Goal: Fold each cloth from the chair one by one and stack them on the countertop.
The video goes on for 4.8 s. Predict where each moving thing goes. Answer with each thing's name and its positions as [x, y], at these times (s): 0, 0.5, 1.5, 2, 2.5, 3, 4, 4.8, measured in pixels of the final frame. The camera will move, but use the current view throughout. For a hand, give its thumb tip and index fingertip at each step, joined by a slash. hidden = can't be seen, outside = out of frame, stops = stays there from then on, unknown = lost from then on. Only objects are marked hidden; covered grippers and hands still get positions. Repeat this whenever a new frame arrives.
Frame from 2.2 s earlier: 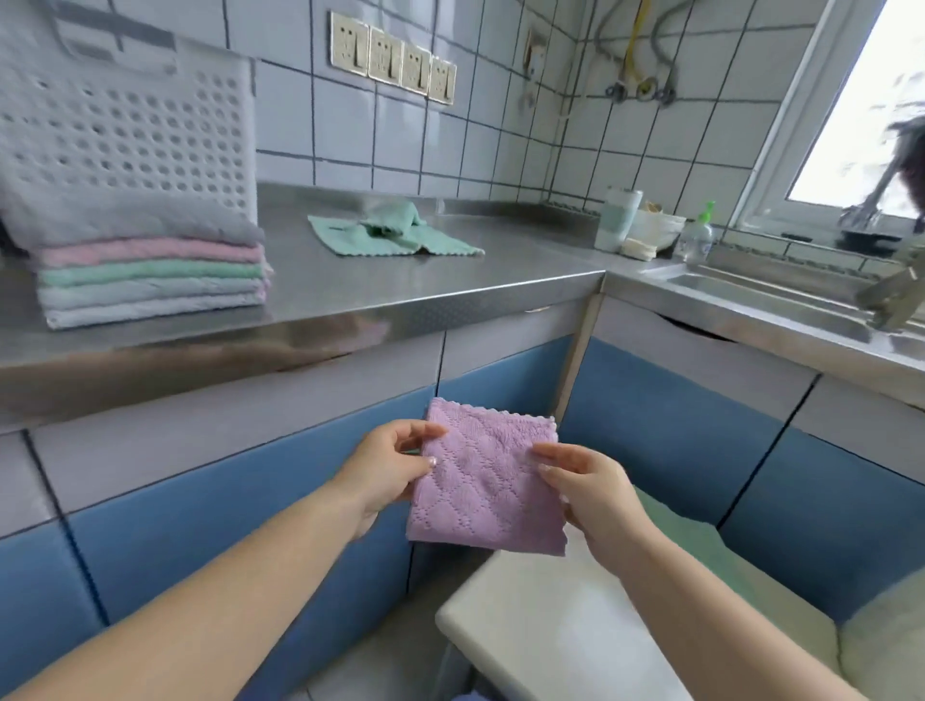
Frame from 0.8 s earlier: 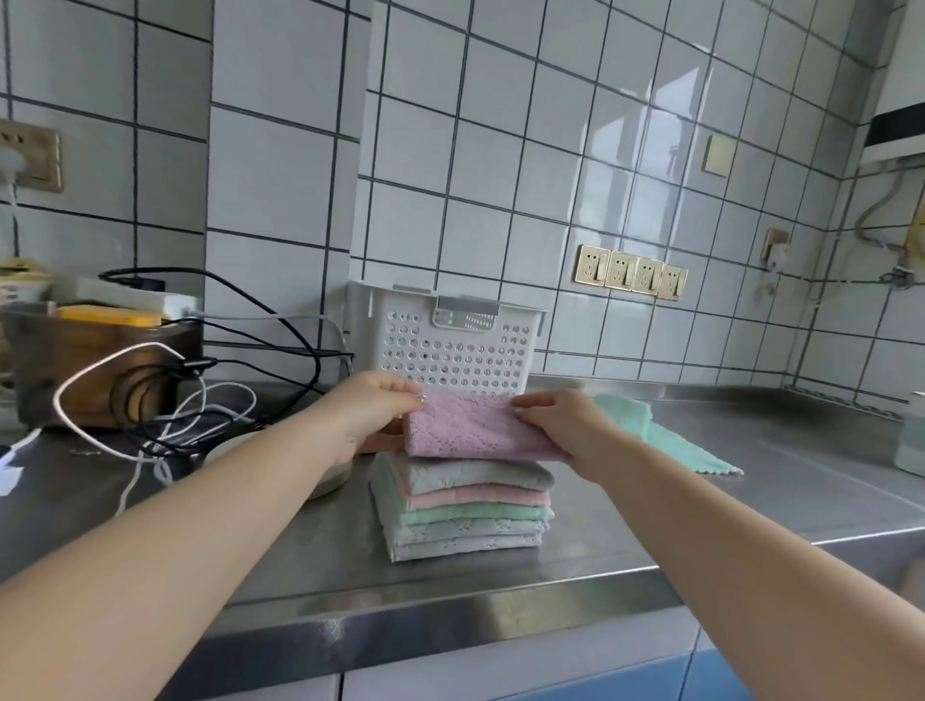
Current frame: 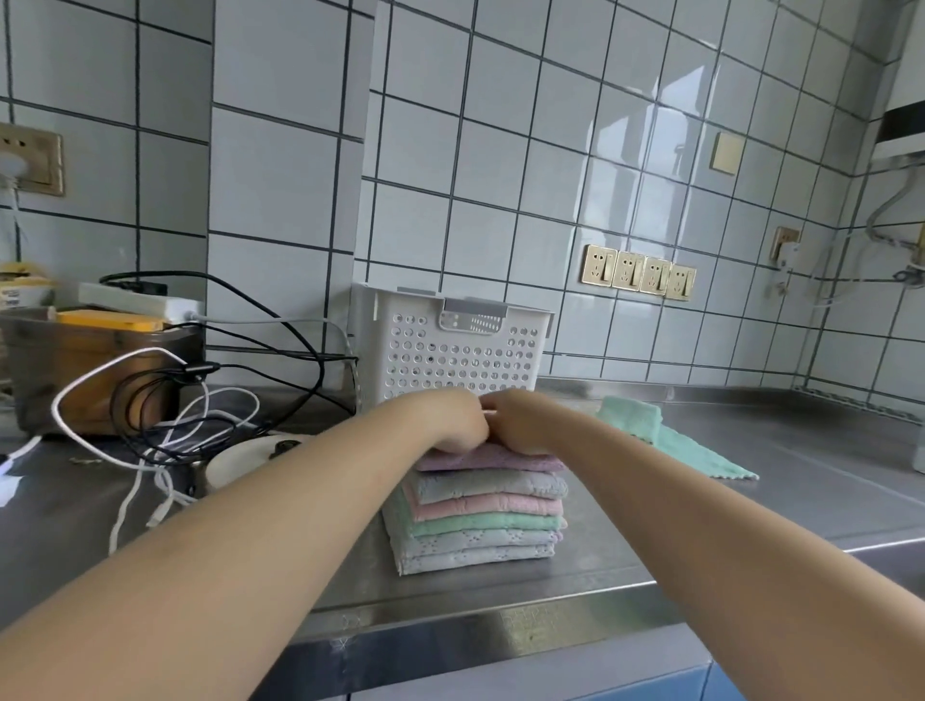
left hand: [466, 418]/[460, 428] [468, 449]/[440, 418] outside outside outside outside outside outside
right hand: [481, 410]/[469, 402] [476, 434]/[482, 423] outside unknown

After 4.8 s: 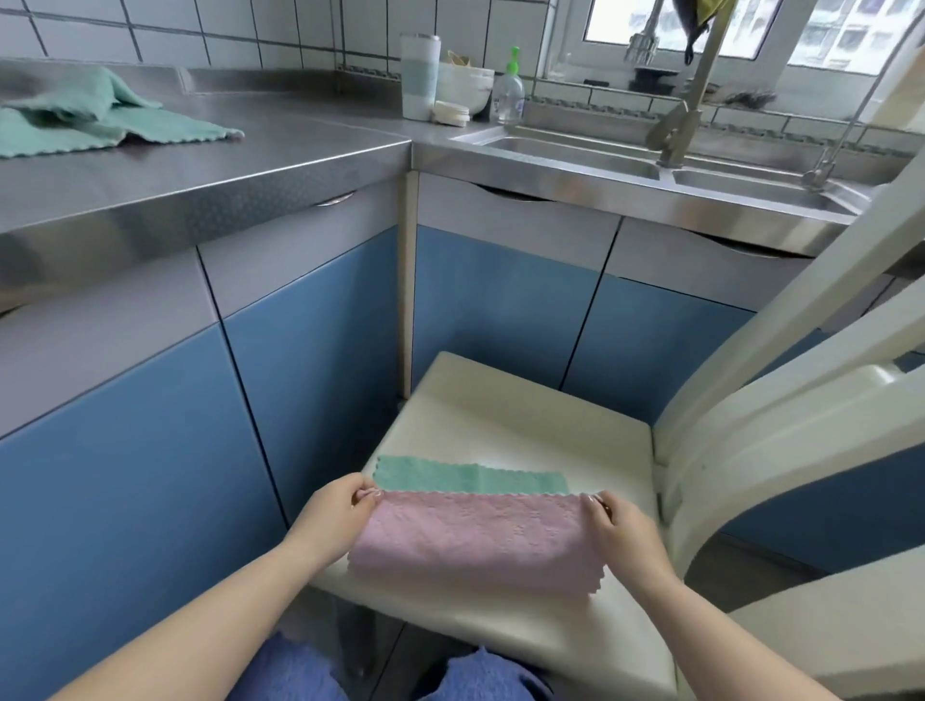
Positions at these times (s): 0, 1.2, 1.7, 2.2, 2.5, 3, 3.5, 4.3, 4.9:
pink cloth with green reverse: [477, 528] [473, 511] [473, 513] [462, 510] [453, 534] [435, 577] [437, 563] [442, 512] [441, 507]
left hand: [379, 488]/[380, 502] [459, 499]/[462, 467] [421, 490]/[393, 463] [419, 571]/[455, 543] [390, 555]/[427, 514] [346, 637]/[402, 557] [385, 569]/[409, 540] [401, 504]/[412, 484] [405, 502]/[407, 488]
right hand: [588, 495]/[593, 526] [469, 502]/[463, 478] [539, 505]/[547, 472] [474, 510]/[469, 485] [488, 513]/[465, 503] [495, 625]/[461, 555] [484, 600]/[455, 574] [484, 517]/[486, 502] [491, 503]/[511, 470]

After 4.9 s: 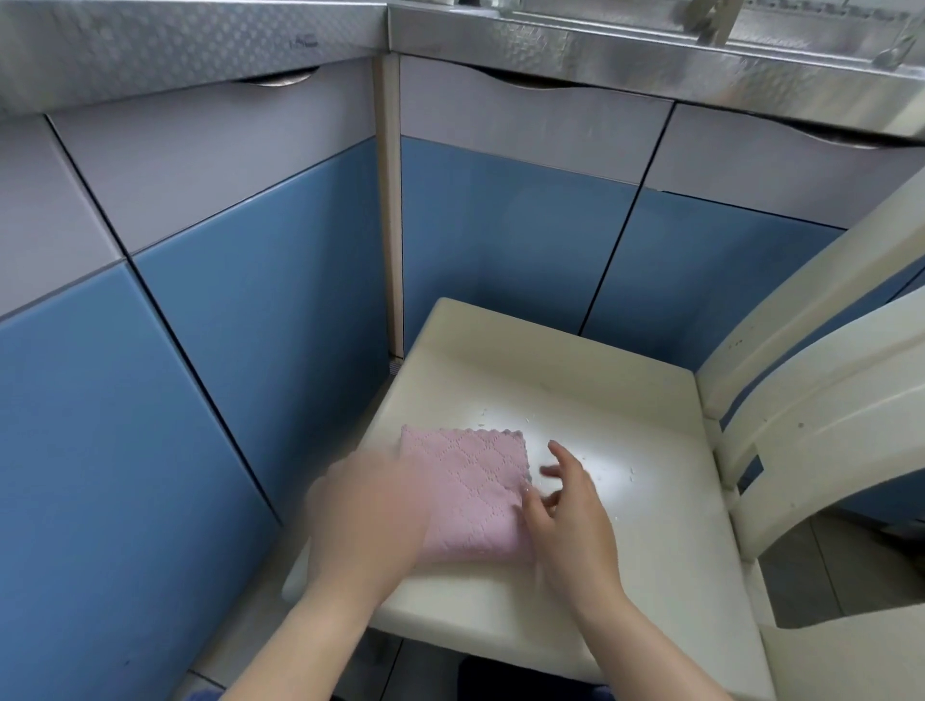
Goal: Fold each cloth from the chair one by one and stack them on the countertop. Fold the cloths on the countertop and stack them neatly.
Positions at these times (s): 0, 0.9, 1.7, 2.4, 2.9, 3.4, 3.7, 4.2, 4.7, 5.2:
pink cloth with green reverse: [462, 493] [462, 495] [288, 543] [358, 272] outside hidden hidden hidden hidden hidden
left hand: [417, 492]/[416, 470] [420, 496]/[404, 443] [121, 631]/[150, 546] [254, 246]/[258, 189] unknown
right hand: [526, 483]/[546, 439] [508, 492]/[520, 454] [371, 527]/[342, 489] [418, 217]/[396, 190] unknown

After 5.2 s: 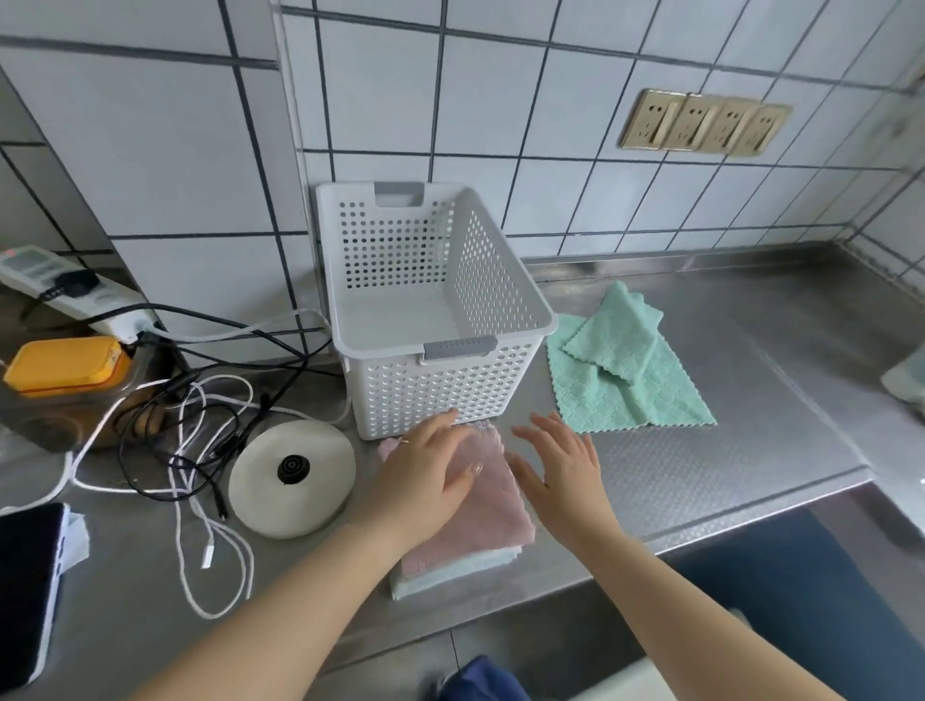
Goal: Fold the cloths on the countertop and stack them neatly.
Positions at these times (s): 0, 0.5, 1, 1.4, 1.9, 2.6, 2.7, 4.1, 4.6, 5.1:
green cloth with pink reverse: [617, 332] [617, 332] [617, 332] [616, 335] [615, 339] [688, 322] [718, 329] [724, 506] [692, 475] [672, 466]
left hand: [476, 460]/[475, 416] [595, 422]/[599, 397] [591, 354]/[580, 352] [572, 339]/[554, 332] [574, 315]/[573, 317] [652, 291]/[644, 290] [679, 294]/[669, 294] [647, 510]/[648, 514] [613, 455]/[618, 462] [593, 440]/[591, 446]
right hand: [511, 454]/[509, 427] [626, 438]/[620, 423] [617, 341]/[603, 330] [593, 326]/[571, 323] [596, 312]/[591, 309] [743, 274]/[734, 266] [779, 276]/[768, 268] [782, 463]/[791, 477] [744, 417]/[748, 431] [714, 408]/[717, 414]

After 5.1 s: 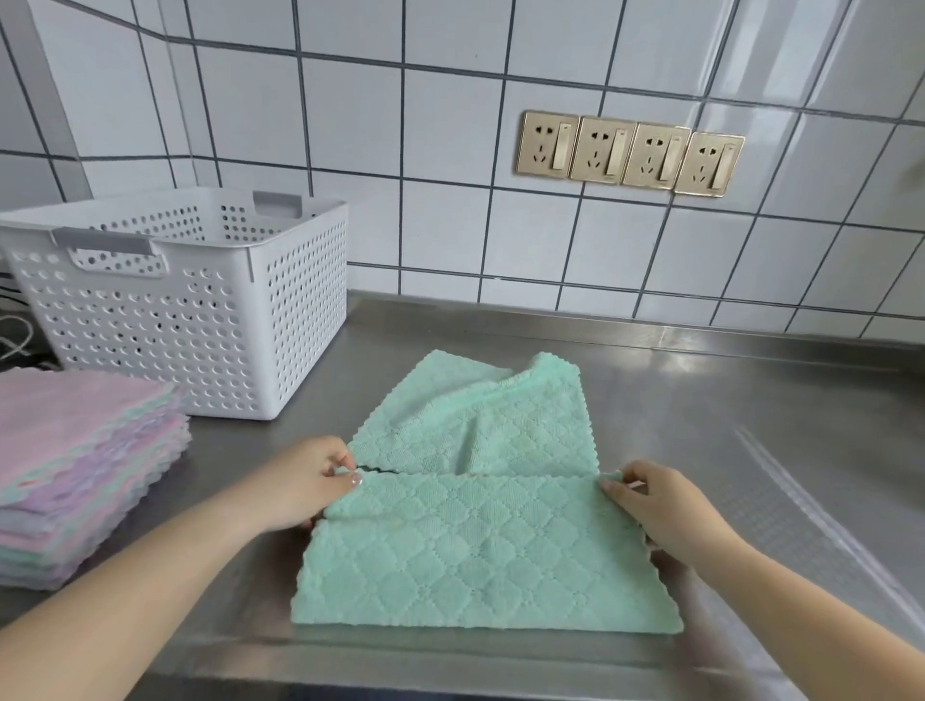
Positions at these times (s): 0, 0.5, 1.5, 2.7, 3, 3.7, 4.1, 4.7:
green cloth with pink reverse: [484, 551] [483, 551] [481, 523] [382, 698] [390, 693] [317, 550] [336, 555] [335, 564]
left hand: [362, 472]/[353, 477] [361, 457]/[354, 430] [475, 528]/[458, 457] outside/[352, 631] [273, 697]/[393, 626] [286, 551]/[221, 445] [290, 536]/[316, 493] [338, 533]/[356, 483]
right hand: [599, 478]/[608, 491] [612, 473]/[618, 475] [487, 522]/[496, 472] [516, 649]/[452, 584] outside/[440, 605] [386, 524]/[422, 433] [406, 523]/[409, 477] [356, 516]/[352, 469]

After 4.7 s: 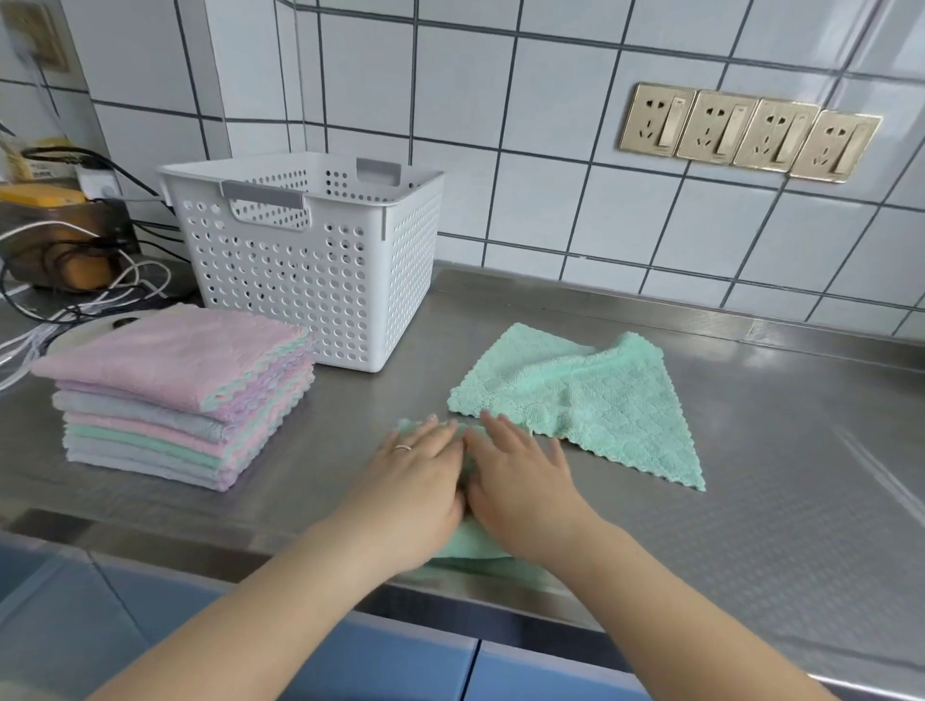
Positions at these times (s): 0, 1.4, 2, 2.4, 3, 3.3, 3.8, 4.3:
green cloth with pink reverse: [465, 499] [369, 344] [189, 315] [183, 333] [197, 365] [231, 334] stops
left hand: [458, 474]/[465, 435] [309, 324]/[324, 284] [141, 286]/[160, 256] [136, 315]/[157, 285] [213, 336]/[222, 300] [250, 298]/[263, 275] [501, 394]/[508, 384] [509, 405]/[516, 408]
right hand: [471, 462]/[462, 421] [415, 357]/[423, 319] [231, 319]/[259, 294] [223, 340]/[246, 319] [209, 353]/[247, 314] [259, 336]/[284, 295] [590, 411]/[580, 392] [663, 441]/[655, 439]

